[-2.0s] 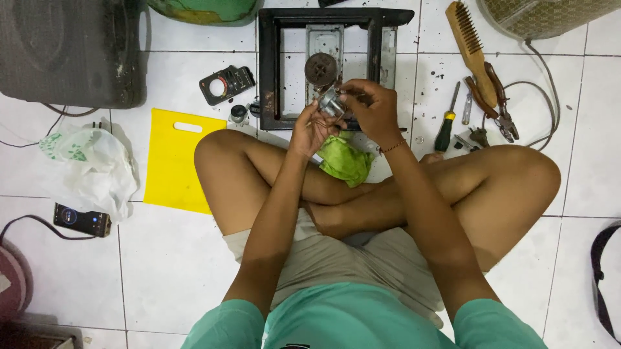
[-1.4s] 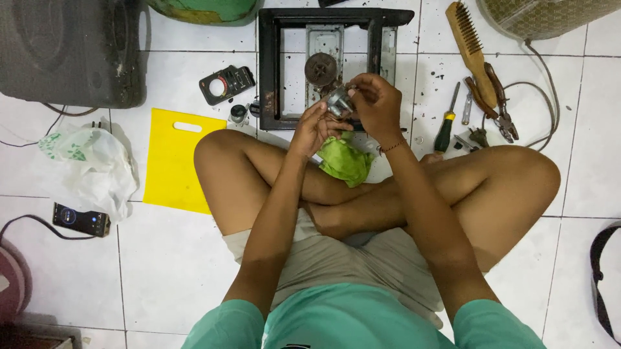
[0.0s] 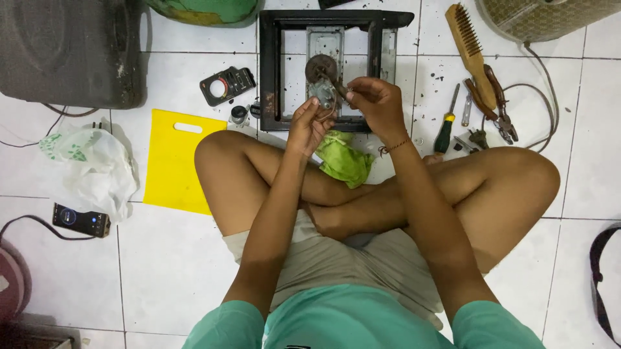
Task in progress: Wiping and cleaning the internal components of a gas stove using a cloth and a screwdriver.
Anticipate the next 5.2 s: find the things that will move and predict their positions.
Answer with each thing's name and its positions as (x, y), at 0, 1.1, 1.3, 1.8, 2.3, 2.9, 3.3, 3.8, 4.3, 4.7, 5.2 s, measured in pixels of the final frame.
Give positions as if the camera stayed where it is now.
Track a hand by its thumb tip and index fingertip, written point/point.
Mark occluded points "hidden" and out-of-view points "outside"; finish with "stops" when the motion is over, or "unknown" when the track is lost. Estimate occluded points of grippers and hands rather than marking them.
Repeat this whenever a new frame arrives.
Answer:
left hand: (316, 98)/(321, 105) (325, 104)/(326, 100) (318, 102)/(321, 93) (331, 114)/(318, 88) (327, 111)/(317, 89) (332, 112)/(318, 82) (336, 118)/(319, 82) (336, 119)/(322, 86) (337, 118)/(314, 75) (339, 114)/(323, 83) (322, 104)/(312, 87)
right hand: (349, 93)/(350, 85) (349, 89)/(347, 85) (346, 90)/(344, 82) (334, 101)/(331, 92) (336, 102)/(332, 95) (334, 104)/(331, 101) (337, 107)/(331, 107) (340, 101)/(340, 103) (347, 97)/(344, 104) (346, 101)/(340, 106) (370, 104)/(361, 102)

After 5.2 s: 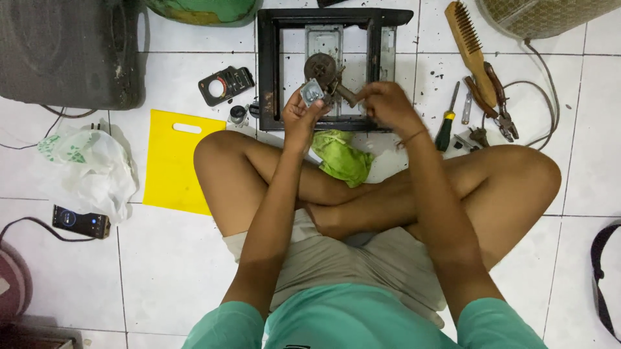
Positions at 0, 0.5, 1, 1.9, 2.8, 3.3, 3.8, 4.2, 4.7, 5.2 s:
metal gas valve assembly with tube: (319, 93) (320, 93) (326, 96) (329, 97) (337, 102) (336, 102) (337, 100) (336, 99) (335, 101) (340, 102)
left hand: (321, 103)/(310, 86) (321, 101)/(315, 85) (331, 105)/(316, 81) (334, 109)/(319, 83) (345, 116)/(332, 86) (338, 123)/(326, 89) (340, 124)/(327, 87) (336, 116)/(319, 85) (332, 118)/(325, 84) (333, 119)/(326, 80)
right hand: (369, 102)/(359, 100) (421, 78)/(424, 72) (430, 97)/(436, 102) (427, 101)/(442, 95) (430, 98)/(442, 96) (415, 67)/(417, 61) (386, 78)/(381, 71) (373, 78)/(367, 78) (354, 93)/(350, 84) (360, 91)/(353, 85)

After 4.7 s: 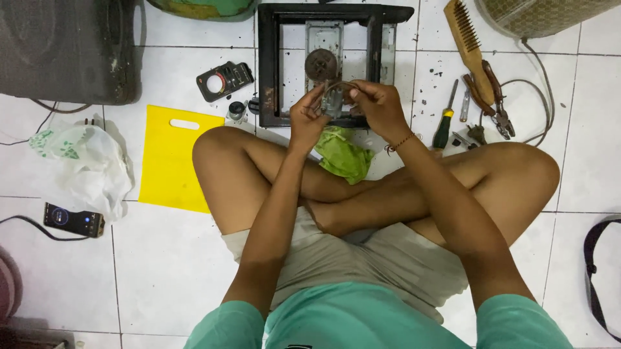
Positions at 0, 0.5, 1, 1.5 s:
left hand: (329, 116)/(324, 82) (331, 117)/(325, 78) (341, 119)/(340, 88) (335, 108)/(332, 80)
right hand: (353, 90)/(348, 82) (358, 89)/(352, 83) (362, 100)/(357, 98) (367, 92)/(367, 94)

